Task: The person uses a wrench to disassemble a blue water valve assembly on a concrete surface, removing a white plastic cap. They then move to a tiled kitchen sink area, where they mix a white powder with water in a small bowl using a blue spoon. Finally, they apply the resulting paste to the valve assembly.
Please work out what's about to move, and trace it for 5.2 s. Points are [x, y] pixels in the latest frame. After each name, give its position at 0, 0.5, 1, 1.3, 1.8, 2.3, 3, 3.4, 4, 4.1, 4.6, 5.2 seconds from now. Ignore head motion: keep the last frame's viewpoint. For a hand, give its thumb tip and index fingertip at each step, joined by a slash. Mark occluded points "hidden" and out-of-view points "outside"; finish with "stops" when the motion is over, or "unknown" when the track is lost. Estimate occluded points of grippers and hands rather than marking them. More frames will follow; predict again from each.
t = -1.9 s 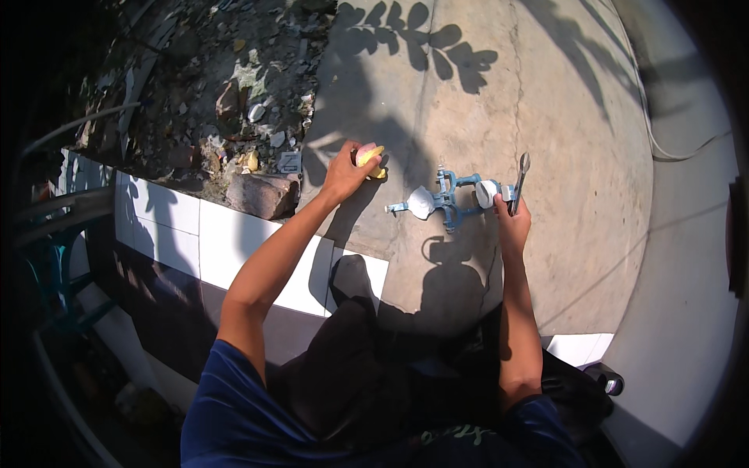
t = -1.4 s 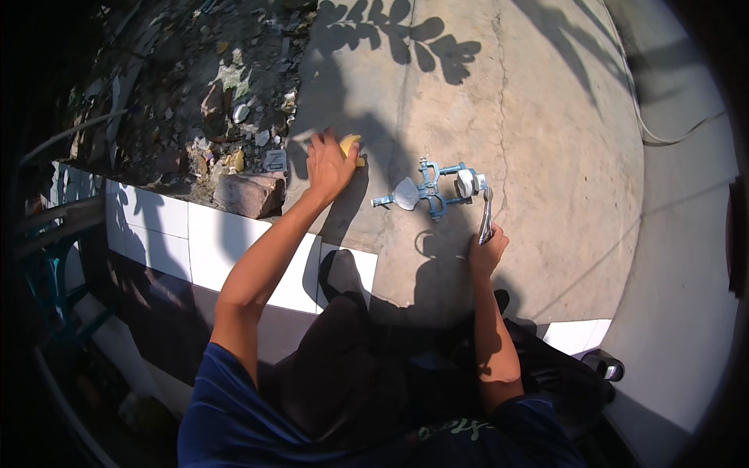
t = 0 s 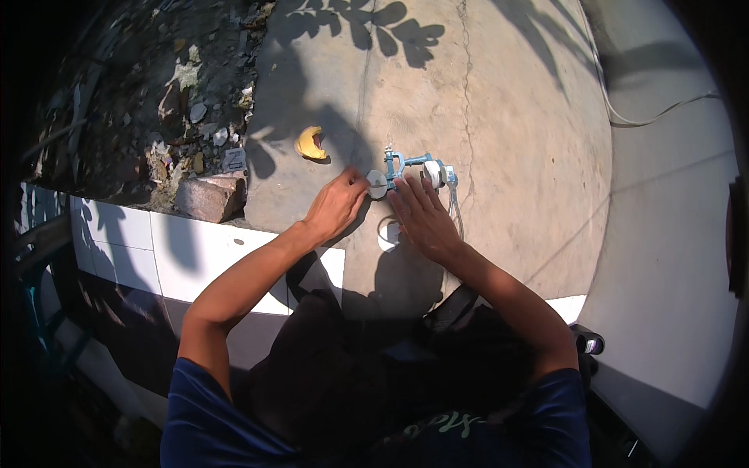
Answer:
blue hinged metal assembly with white plates: [399, 174] [416, 140] [422, 138] stops
metal cutting pliers: [454, 207] [454, 207] [454, 207] [454, 207] [455, 203] [458, 208] [327, 218] [319, 215] [292, 204] [283, 202] [277, 198] [276, 193]
irregular white plaster lump: [390, 232] [390, 232] [390, 232] [390, 232] [390, 232] [384, 227] [292, 180] [287, 184] [253, 180] [244, 180] [239, 180] [216, 173]
round white plaster cap: [431, 174] [422, 158] [416, 166] [440, 161] [423, 232] stops
left hand: [363, 193]/[366, 187] [423, 101]/[431, 95] [420, 121]/[397, 116] [433, 120]/[412, 113] [408, 209]/[407, 176] [388, 231]/[388, 212] [289, 188]/[287, 179] [283, 193]/[282, 184] [251, 181]/[248, 169] [239, 181]/[237, 170] [234, 178]/[236, 174] [216, 176]/[214, 173]
right hand: [403, 224]/[394, 191] [420, 160]/[435, 144] [406, 173]/[427, 153] [428, 166]/[442, 156] [444, 228]/[472, 216] [453, 236]/[459, 230] [358, 254]/[354, 230] [352, 247]/[349, 225] [327, 228]/[337, 218] [322, 226]/[331, 216] [316, 221]/[319, 212] [305, 214]/[318, 211]

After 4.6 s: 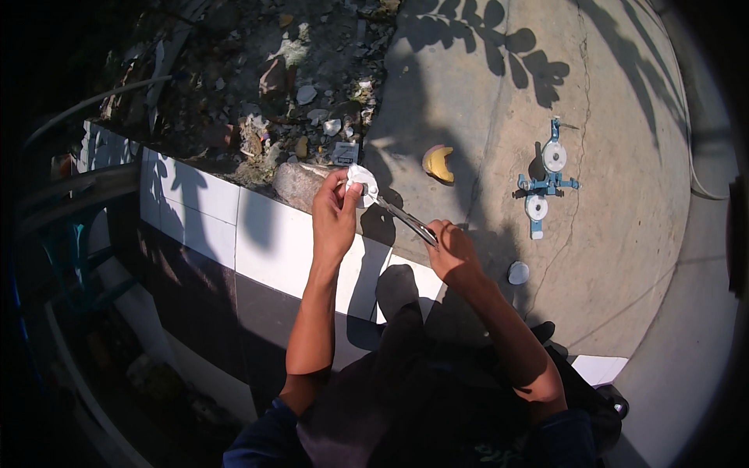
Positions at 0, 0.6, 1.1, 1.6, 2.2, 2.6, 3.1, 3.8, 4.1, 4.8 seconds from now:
metal cutting pliers: [403, 215] [398, 207] [420, 207] [452, 227] [485, 227] [478, 251] [508, 233] [478, 256] [468, 256] [451, 262]
irregular white plaster lump: [362, 185] [331, 168] [355, 185] [395, 212] [445, 277] [440, 267] [432, 253] [421, 237] [423, 243] [414, 246]
small square metal plate: hidden hidden hidden hidden hidden hidden [433, 254] [421, 237] hidden hidden
left hand: [358, 182]/[358, 176] [333, 172]/[327, 166] [348, 179]/[351, 164] [394, 196]/[402, 198] [459, 281]/[461, 279] [430, 296]/[435, 291] [433, 247]/[442, 242] [404, 224]/[432, 220] [407, 224]/[430, 228] [404, 227]/[413, 220]
right hand: [426, 241]/[431, 232] [415, 229]/[427, 229] [431, 239]/[432, 241] [443, 267]/[433, 258] [477, 248]/[455, 250] [488, 276]/[476, 271] [487, 271]/[473, 248] [514, 273]/[500, 232] [511, 273]/[496, 236] [484, 279]/[471, 247]

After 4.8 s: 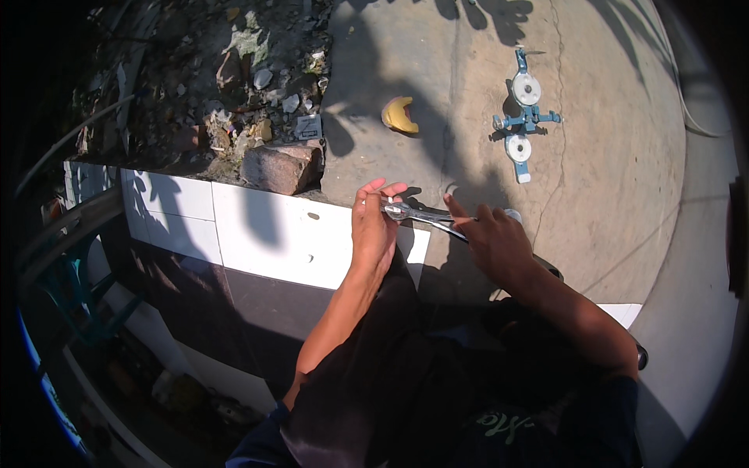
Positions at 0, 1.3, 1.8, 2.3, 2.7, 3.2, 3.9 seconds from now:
metal cutting pliers: [424, 216] [415, 215] [435, 209] [494, 214] [505, 273] [477, 232] [411, 211]
irregular white plaster lump: [390, 207] [383, 200] [384, 198] [359, 173] [350, 172] stops
round white plaster cap: [513, 216] [513, 216] [513, 216] [513, 216] [513, 221] [422, 175] [370, 168]
small square metal plate: hidden hidden [397, 183] [449, 172] [487, 165] stops
left hand: [374, 188]/[384, 180] [367, 183]/[377, 172] [369, 181]/[378, 171] [372, 170]/[356, 155] [496, 240]/[514, 223] [427, 176]/[426, 169] [367, 184]/[364, 179]
right hand: [470, 232]/[449, 199] [453, 237]/[443, 204] [448, 235]/[445, 220] [488, 238]/[481, 229] [500, 290]/[488, 287] [476, 263]/[476, 248] [426, 242]/[426, 212]

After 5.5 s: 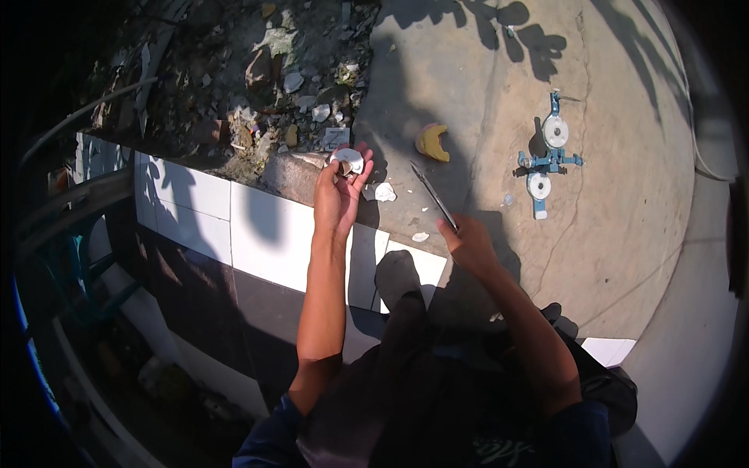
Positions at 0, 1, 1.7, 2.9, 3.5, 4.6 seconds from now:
metal cutting pliers: [433, 194] [455, 226] [477, 243] stops
round white plaster cap: [346, 163] [385, 203] [453, 235] [392, 217] hidden [360, 205]
small square metal plate: [509, 199] [509, 199] [509, 199] [509, 199] hidden [535, 182]
left hand: [335, 159]/[349, 146] [400, 198]/[398, 190] [446, 219]/[457, 225] [411, 223]/[407, 212] [392, 221]/[386, 195] [523, 204]/[528, 185]
right hand: [439, 221]/[447, 228] [472, 252]/[477, 238] [466, 250]/[468, 229] [535, 183]/[543, 171] [542, 196]/[542, 193] [540, 191]/[541, 180]

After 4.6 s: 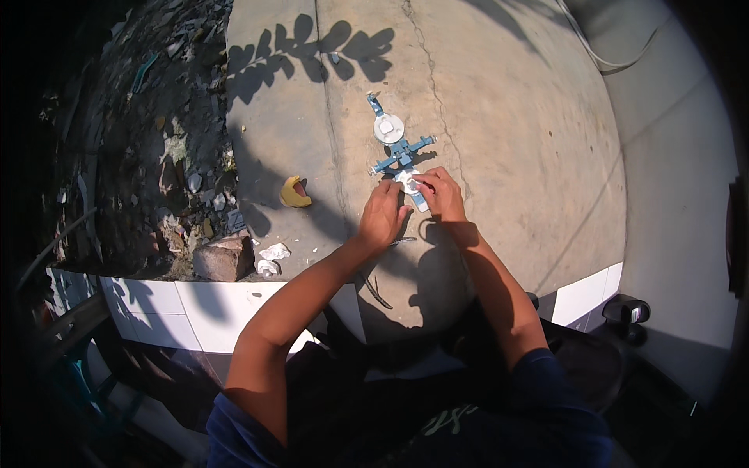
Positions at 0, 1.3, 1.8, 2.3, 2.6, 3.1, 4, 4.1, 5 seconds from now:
left hand: [404, 207]/[401, 187] [411, 193]/[406, 182] [410, 192]/[406, 182] [405, 209]/[399, 193] [366, 133]/[367, 131] [383, 125]/[385, 129] [386, 129]/[388, 132] stops
right hand: [422, 186]/[418, 176] [421, 187]/[415, 179] [423, 186]/[416, 176] [449, 160]/[449, 154] [409, 113]/[410, 115] [393, 125]/[398, 125] stops

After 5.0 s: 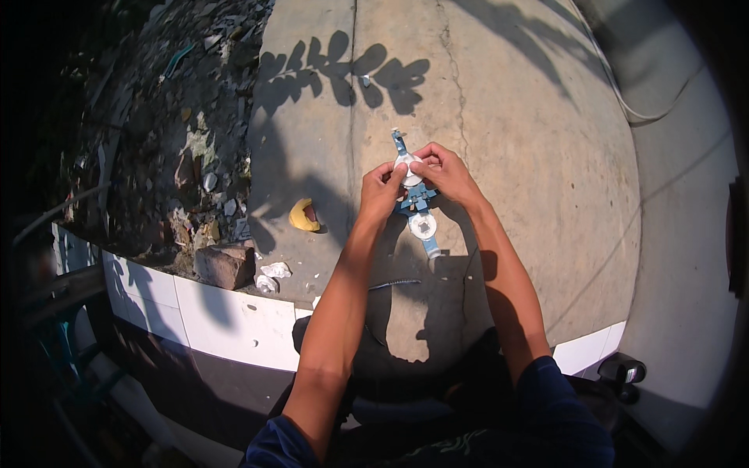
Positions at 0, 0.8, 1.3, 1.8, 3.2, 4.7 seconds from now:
left hand: [405, 164]/[410, 167] [406, 159]/[408, 167] [409, 161]/[411, 164] [413, 179]/[406, 158] [411, 179]/[401, 155] [411, 171]/[409, 170]

